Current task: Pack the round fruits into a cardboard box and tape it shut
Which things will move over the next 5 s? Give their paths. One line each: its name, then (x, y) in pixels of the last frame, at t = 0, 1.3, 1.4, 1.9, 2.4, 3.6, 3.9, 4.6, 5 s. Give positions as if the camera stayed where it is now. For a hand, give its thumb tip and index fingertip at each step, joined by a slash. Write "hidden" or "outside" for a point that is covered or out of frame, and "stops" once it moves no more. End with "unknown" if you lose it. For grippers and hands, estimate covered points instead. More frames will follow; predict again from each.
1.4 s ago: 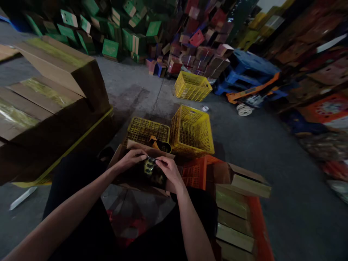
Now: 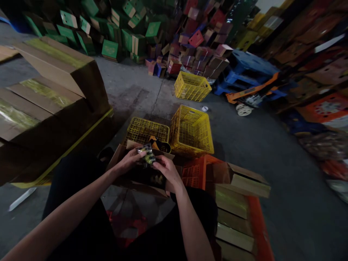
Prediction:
plastic-wrapped green fruit: (148, 155) (153, 160) (153, 161) (151, 162) (154, 160) hidden hidden hidden hidden
left hand: (145, 152)/(148, 149) (146, 153)/(154, 158) (148, 157)/(155, 157) (150, 160)/(154, 162) (147, 156)/(152, 159) (135, 176)/(138, 171) (143, 160)/(145, 160) (147, 167)/(153, 158) (148, 165)/(151, 157)
right hand: (153, 163)/(152, 158) (164, 155)/(161, 160) (164, 154)/(162, 159) (161, 156)/(159, 151) (163, 155)/(159, 153) (156, 163)/(153, 163) (158, 160)/(154, 162) (163, 157)/(161, 156) (159, 158)/(158, 154)

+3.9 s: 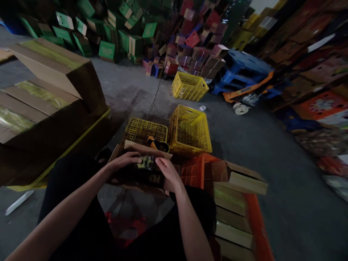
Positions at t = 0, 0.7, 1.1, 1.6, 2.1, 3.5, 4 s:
left hand: (141, 159)/(143, 159) (145, 166)/(151, 157) (146, 165)/(149, 157) (145, 155)/(151, 155) (145, 162)/(148, 152) (147, 166)/(151, 154) (147, 170)/(150, 156)
right hand: (156, 159)/(152, 161) (161, 156)/(159, 156) (157, 157)/(156, 153) (159, 157)/(158, 153) (159, 158)/(156, 152) (155, 160)/(155, 159) (154, 161)/(153, 157)

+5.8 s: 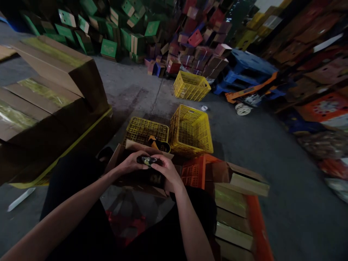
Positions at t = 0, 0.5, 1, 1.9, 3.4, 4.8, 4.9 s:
plastic-wrapped green fruit: (148, 160) (145, 170) hidden hidden hidden hidden hidden
left hand: (148, 167)/(149, 157) (139, 154)/(142, 154) (133, 164)/(140, 159) unknown
right hand: (153, 164)/(152, 157) (149, 171)/(150, 170) (147, 175)/(143, 175) (148, 171)/(145, 172) (154, 160)/(152, 159) (158, 157)/(157, 157) (158, 157)/(156, 156)

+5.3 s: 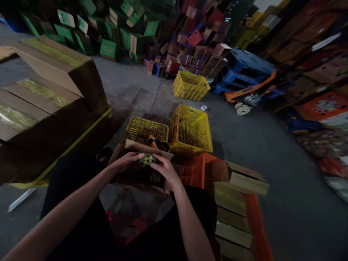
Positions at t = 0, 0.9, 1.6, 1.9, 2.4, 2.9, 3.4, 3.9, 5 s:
left hand: (145, 154)/(148, 158) (128, 163)/(133, 158) (135, 163)/(143, 158) (141, 164)/(148, 156) (146, 162)/(149, 159) (145, 167)/(149, 159) (141, 168)/(141, 164) (134, 167)/(140, 161) unknown
right hand: (151, 164)/(151, 153) (151, 174)/(149, 171) (152, 170)/(148, 167) (151, 163)/(149, 163) (152, 159)/(153, 160) (154, 161)/(153, 160) (148, 176)/(149, 162) (156, 171)/(152, 170) (147, 176)/(145, 165)

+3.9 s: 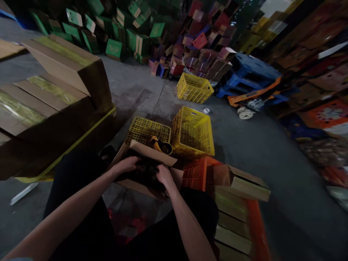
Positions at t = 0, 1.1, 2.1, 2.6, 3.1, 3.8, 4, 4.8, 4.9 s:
right hand: (158, 172)/(154, 171) (149, 177)/(147, 165) (151, 177)/(148, 175) (156, 178)/(157, 171) (155, 173)/(155, 164) (157, 163)/(152, 162) (161, 169)/(158, 168) (164, 165)/(164, 165) (163, 165)/(163, 164)

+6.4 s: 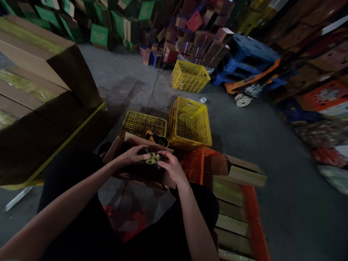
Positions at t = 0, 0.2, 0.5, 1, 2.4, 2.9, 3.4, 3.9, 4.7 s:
left hand: (150, 157)/(152, 148) (149, 157)/(150, 151) (149, 157)/(150, 149) (147, 150)/(144, 150) (145, 145)/(145, 146) (148, 153)/(148, 148) (148, 157)/(151, 141) (149, 156)/(149, 153) (148, 148)/(149, 155)
right hand: (159, 162)/(157, 152) (161, 158)/(159, 149) (160, 156)/(159, 153) (163, 153)/(163, 154) (158, 158)/(157, 154) (158, 157)/(157, 150) (162, 154)/(161, 149) (155, 159)/(154, 152) (152, 164)/(153, 152)

